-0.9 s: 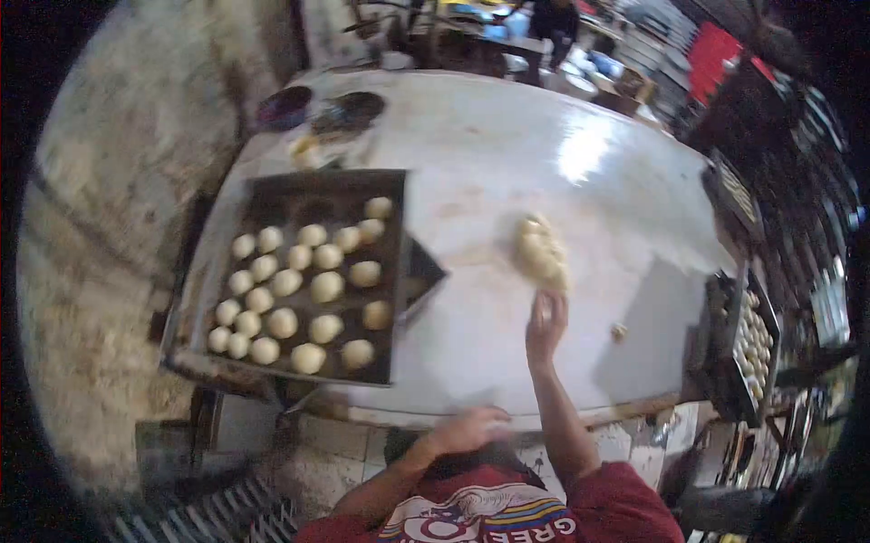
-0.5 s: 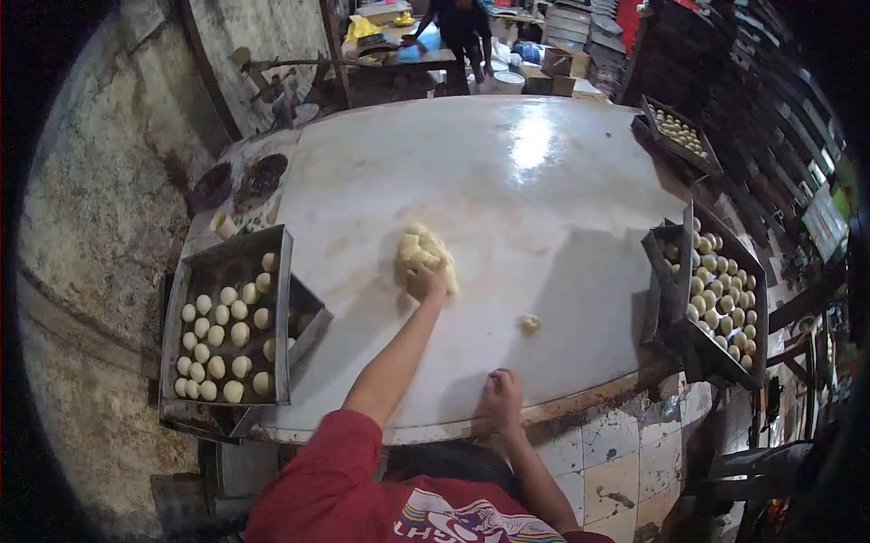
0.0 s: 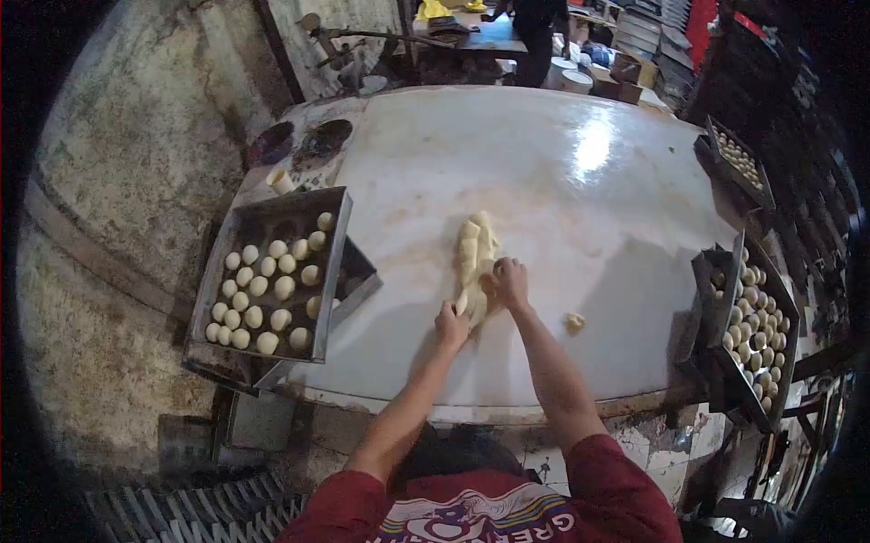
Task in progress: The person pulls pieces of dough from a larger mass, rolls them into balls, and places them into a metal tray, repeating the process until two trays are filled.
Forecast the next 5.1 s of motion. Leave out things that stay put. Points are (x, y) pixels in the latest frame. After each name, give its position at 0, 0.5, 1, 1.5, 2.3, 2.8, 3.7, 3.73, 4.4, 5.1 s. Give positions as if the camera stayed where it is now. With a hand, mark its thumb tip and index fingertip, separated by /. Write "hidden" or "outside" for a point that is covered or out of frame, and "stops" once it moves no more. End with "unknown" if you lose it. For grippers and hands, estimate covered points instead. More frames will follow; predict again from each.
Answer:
small dough piece: (461, 305) (411, 358) (395, 348) (459, 352) (443, 311) (370, 283) (265, 239) stops
small dough piece: hidden (442, 358) (537, 373) hidden hidden hidden (293, 232) stops
small dough piece: hidden hidden hidden hidden hidden hidden hidden hidden (495, 248) (502, 380)
left hand: (466, 309)/(454, 305) (411, 356)/(403, 352) (391, 348)/(384, 345) (459, 344)/(453, 344) (443, 315)/(440, 318) (425, 335)/(420, 329) (229, 322)/(249, 305) (223, 336)/(246, 318) (478, 254)/(482, 241) (435, 381)/(431, 374)
right hand: (491, 272)/(498, 267) (443, 333)/(449, 324) (524, 381)/(529, 365) (487, 356)/(489, 345) (513, 317)/(517, 311) (523, 334)/(527, 326) (288, 218)/(296, 204) (302, 216)/(311, 203) (481, 248)/(500, 247) (505, 376)/(510, 366)

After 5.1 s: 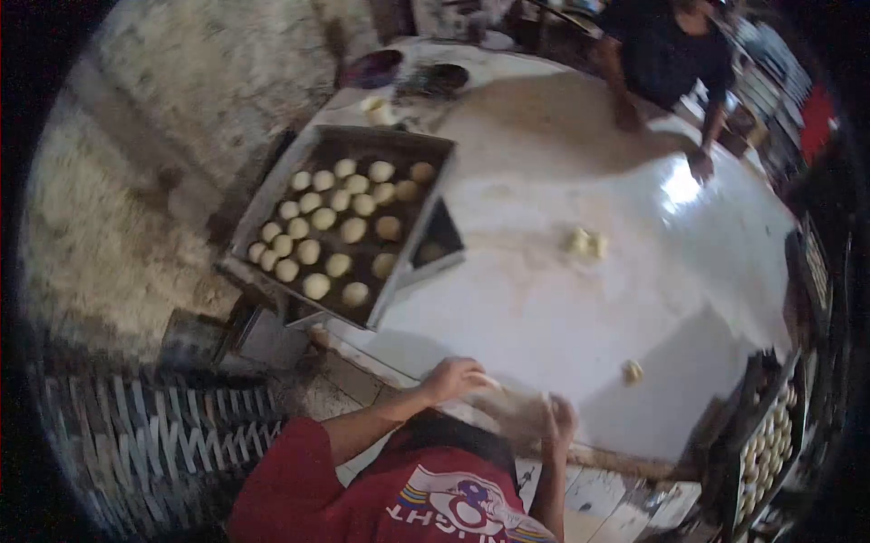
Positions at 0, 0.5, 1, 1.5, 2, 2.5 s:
small dough piece: (484, 380) (483, 378) (481, 376) (480, 374) (465, 334) (347, 269)
small dough piece: (548, 405) hidden hidden hidden hidden (534, 387)
left hand: (486, 384)/(482, 374) (500, 376)/(495, 373) (511, 385)/(506, 380) (490, 370)/(487, 364) (471, 339)/(469, 335) (351, 284)/(358, 260)
right hand: (553, 403)/(560, 393) (537, 382)/(543, 382) (555, 383)/(559, 379) (566, 395)/(571, 390) (570, 387)/(575, 383) (520, 382)/(531, 370)

